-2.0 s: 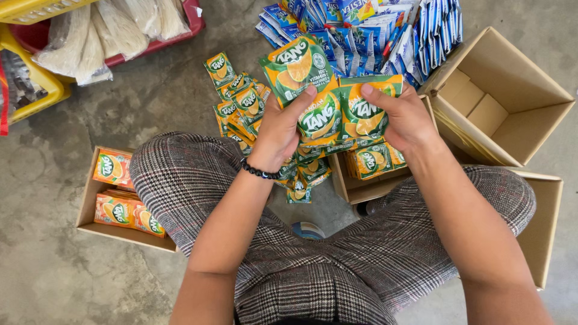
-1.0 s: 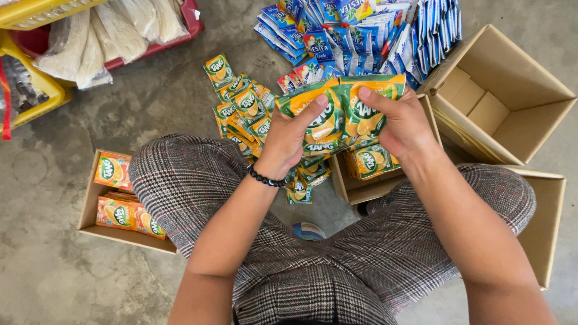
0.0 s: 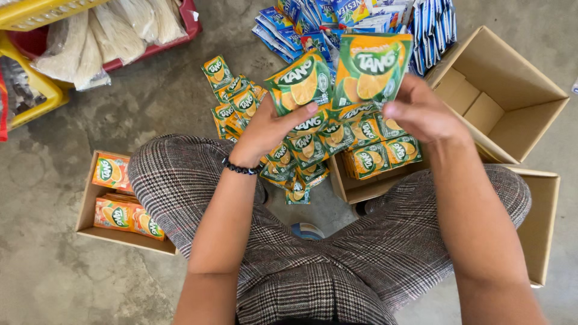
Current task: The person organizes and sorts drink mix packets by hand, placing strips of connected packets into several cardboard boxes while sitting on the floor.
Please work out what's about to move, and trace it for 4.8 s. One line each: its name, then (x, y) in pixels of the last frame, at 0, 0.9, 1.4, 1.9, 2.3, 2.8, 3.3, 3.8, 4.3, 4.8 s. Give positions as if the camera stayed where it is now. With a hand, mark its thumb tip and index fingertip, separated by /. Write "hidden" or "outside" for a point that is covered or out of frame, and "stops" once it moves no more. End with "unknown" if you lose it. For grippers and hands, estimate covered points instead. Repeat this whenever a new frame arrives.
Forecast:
green and orange Tang packet strips (first bunch): (336, 92) (359, 90) (330, 110) (332, 110) (332, 102) (344, 97) (337, 97) (339, 88) (336, 90) (323, 89)
left hand: (314, 108)/(309, 82) (317, 146)/(320, 118) (247, 72)/(301, 68) (305, 91)/(310, 73) (281, 81)/(300, 63) (311, 97)/(316, 86) (307, 96)/(312, 80) (286, 85)/(305, 72) (307, 99)/(308, 84) (279, 74)/(287, 66)
right hand: (378, 108)/(365, 76) (429, 42)/(408, 30) (373, 103)/(365, 90) (367, 77)/(359, 73) (373, 74)/(366, 62) (395, 84)/(388, 48) (369, 82)/(365, 62) (391, 64)/(385, 45) (375, 83)/(363, 73) (370, 72)/(370, 66)

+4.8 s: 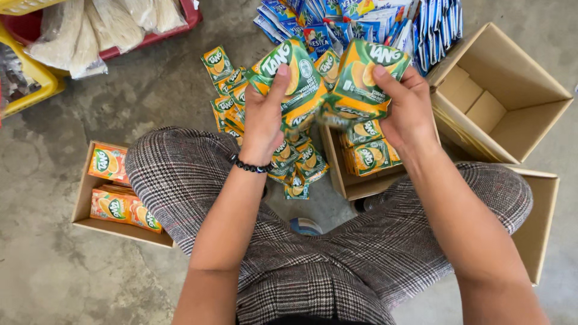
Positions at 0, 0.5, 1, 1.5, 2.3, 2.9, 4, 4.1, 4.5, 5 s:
green and orange Tang packet strips (first bunch): (329, 86) (349, 83) (339, 95) (340, 85) (358, 76) (333, 79) (318, 109) (336, 109) (340, 123) (343, 103)
left hand: (284, 70)/(292, 61) (320, 102)/(320, 78) (314, 84)/(318, 75) (281, 69)/(292, 65) (281, 72)/(319, 67) (284, 71)/(288, 66) (284, 115)/(301, 101) (307, 156)/(319, 147) (329, 116)/(363, 138) (364, 166)/(376, 145)
right hand: (377, 70)/(377, 64) (407, 62)/(392, 39) (365, 83)/(358, 72) (393, 67)/(386, 50) (424, 55)/(396, 33) (380, 80)/(383, 45) (337, 104)/(328, 101) (380, 69)/(348, 80) (370, 111)/(368, 55) (404, 59)/(350, 78)

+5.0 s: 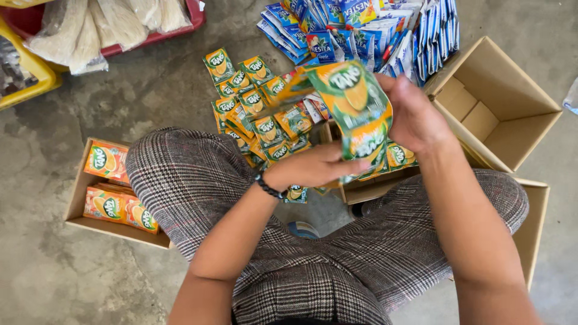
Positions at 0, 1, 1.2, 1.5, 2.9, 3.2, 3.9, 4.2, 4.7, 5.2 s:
green and orange Tang packet strips (first bunch): (348, 108) (354, 67) (363, 58) (358, 39) (393, 92) (393, 93) (359, 81) (283, 61) (280, 82) (349, 97)
left hand: (366, 171)/(378, 151) (308, 27)/(327, 33) (346, 40)/(362, 17) (360, 49)/(352, 16) (364, 98)/(370, 75) (365, 97)/(365, 69) (362, 86)/(350, 56) (264, 28)/(253, 10) (236, 31)/(208, 14) (333, 87)/(335, 69)
right hand: (410, 70)/(355, 85) (383, 93)/(391, 62) (383, 84)/(377, 86) (370, 104)/(374, 80) (432, 71)/(434, 60) (431, 69)/(431, 57) (407, 74)/(386, 59) (336, 149)/(329, 128) (388, 145)/(375, 116) (414, 90)/(407, 53)

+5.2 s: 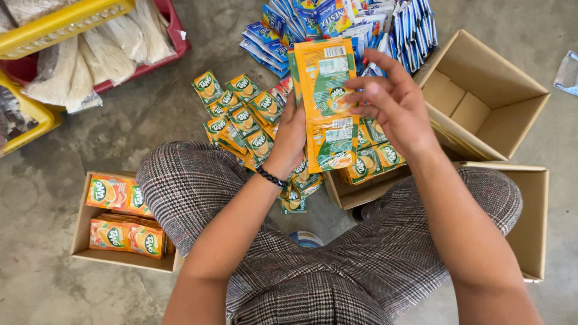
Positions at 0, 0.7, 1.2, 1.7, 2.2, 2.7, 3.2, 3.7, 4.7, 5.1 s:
green and orange Tang packet strips (first bunch): (325, 104) (404, 105) (400, 91) (393, 140) (383, 124) (373, 129) stops
green and orange Tang packet strips (second bunch): (250, 133) (250, 133) (250, 133) (250, 133) (250, 133) (250, 133) (260, 149) (283, 121) (316, 161) (327, 109)
left hand: (306, 97)/(308, 80) (366, 104)/(373, 105) (364, 103)/(374, 91) (359, 153)/(357, 147) (359, 146)/(345, 131) (285, 105)/(288, 101) (259, 153)/(247, 155) (276, 112)/(265, 106) (250, 131)/(290, 128) (333, 188)/(337, 166)
right hand: (375, 90)/(367, 56) (412, 124)/(425, 98) (445, 97)/(419, 97) (410, 143)/(402, 133) (393, 134)/(401, 134) (360, 112)/(363, 103) (281, 170)/(282, 156) (321, 98)/(294, 117) (373, 157)/(354, 148) (344, 130)/(329, 117)

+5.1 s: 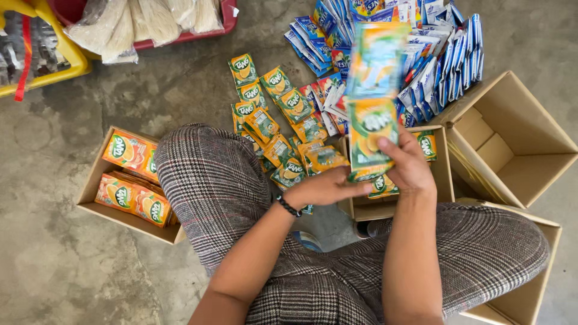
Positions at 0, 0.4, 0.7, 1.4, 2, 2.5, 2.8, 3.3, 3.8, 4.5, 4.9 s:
green and orange Tang packet strips (second bunch): (372, 113) (373, 142) (356, 133) (339, 112) (295, 82) (275, 94) (350, 120) (370, 126) (374, 109) (301, 85) (305, 86)
left hand: (367, 190)/(371, 169) (350, 149)/(379, 127) (341, 116)/(360, 95) (326, 93)/(336, 69) (273, 62)/(266, 37) (225, 49)/(206, 28) (329, 94)/(326, 69) (354, 121)/(350, 96) (364, 128)/(355, 90) (296, 69)/(289, 55) (300, 67)/(283, 46)
right hand: (392, 137)/(376, 120) (385, 137)/(381, 115) (402, 138)/(371, 121) (358, 131)/(362, 115) (322, 158)/(320, 144) (362, 160)/(367, 122) (383, 149)/(410, 122) (406, 121)/(438, 95) (403, 119)/(434, 90) (336, 139)/(336, 118) (342, 132)/(344, 112)

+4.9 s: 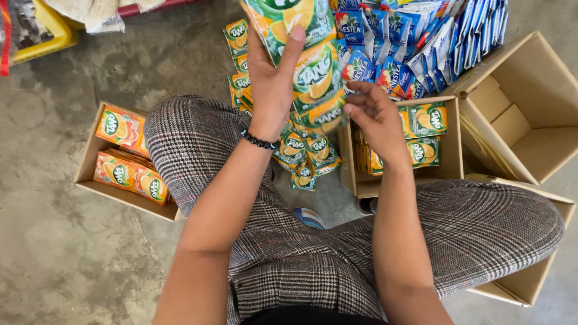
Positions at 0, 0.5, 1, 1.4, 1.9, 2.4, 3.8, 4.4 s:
green and orange Tang packet strips (second bunch): (305, 59) (269, 47) (261, 44) (286, 48) (365, 87) (404, 181) (388, 177) (396, 175)
left hand: (298, 35)/(279, 11) (255, 24)/(237, 13) (246, 26)/(224, 8) (279, 37)/(265, 13) (336, 91)/(338, 57) (380, 193)/(394, 175) (355, 155)/(355, 155) (286, 126)/(284, 128)
right hand: (347, 109)/(349, 87) (290, 186)/(279, 172) (292, 164)/(291, 157) (331, 103)/(322, 93) (419, 133)/(424, 87) (442, 178)/(428, 165) (389, 163)/(383, 161) (291, 156)/(292, 156)

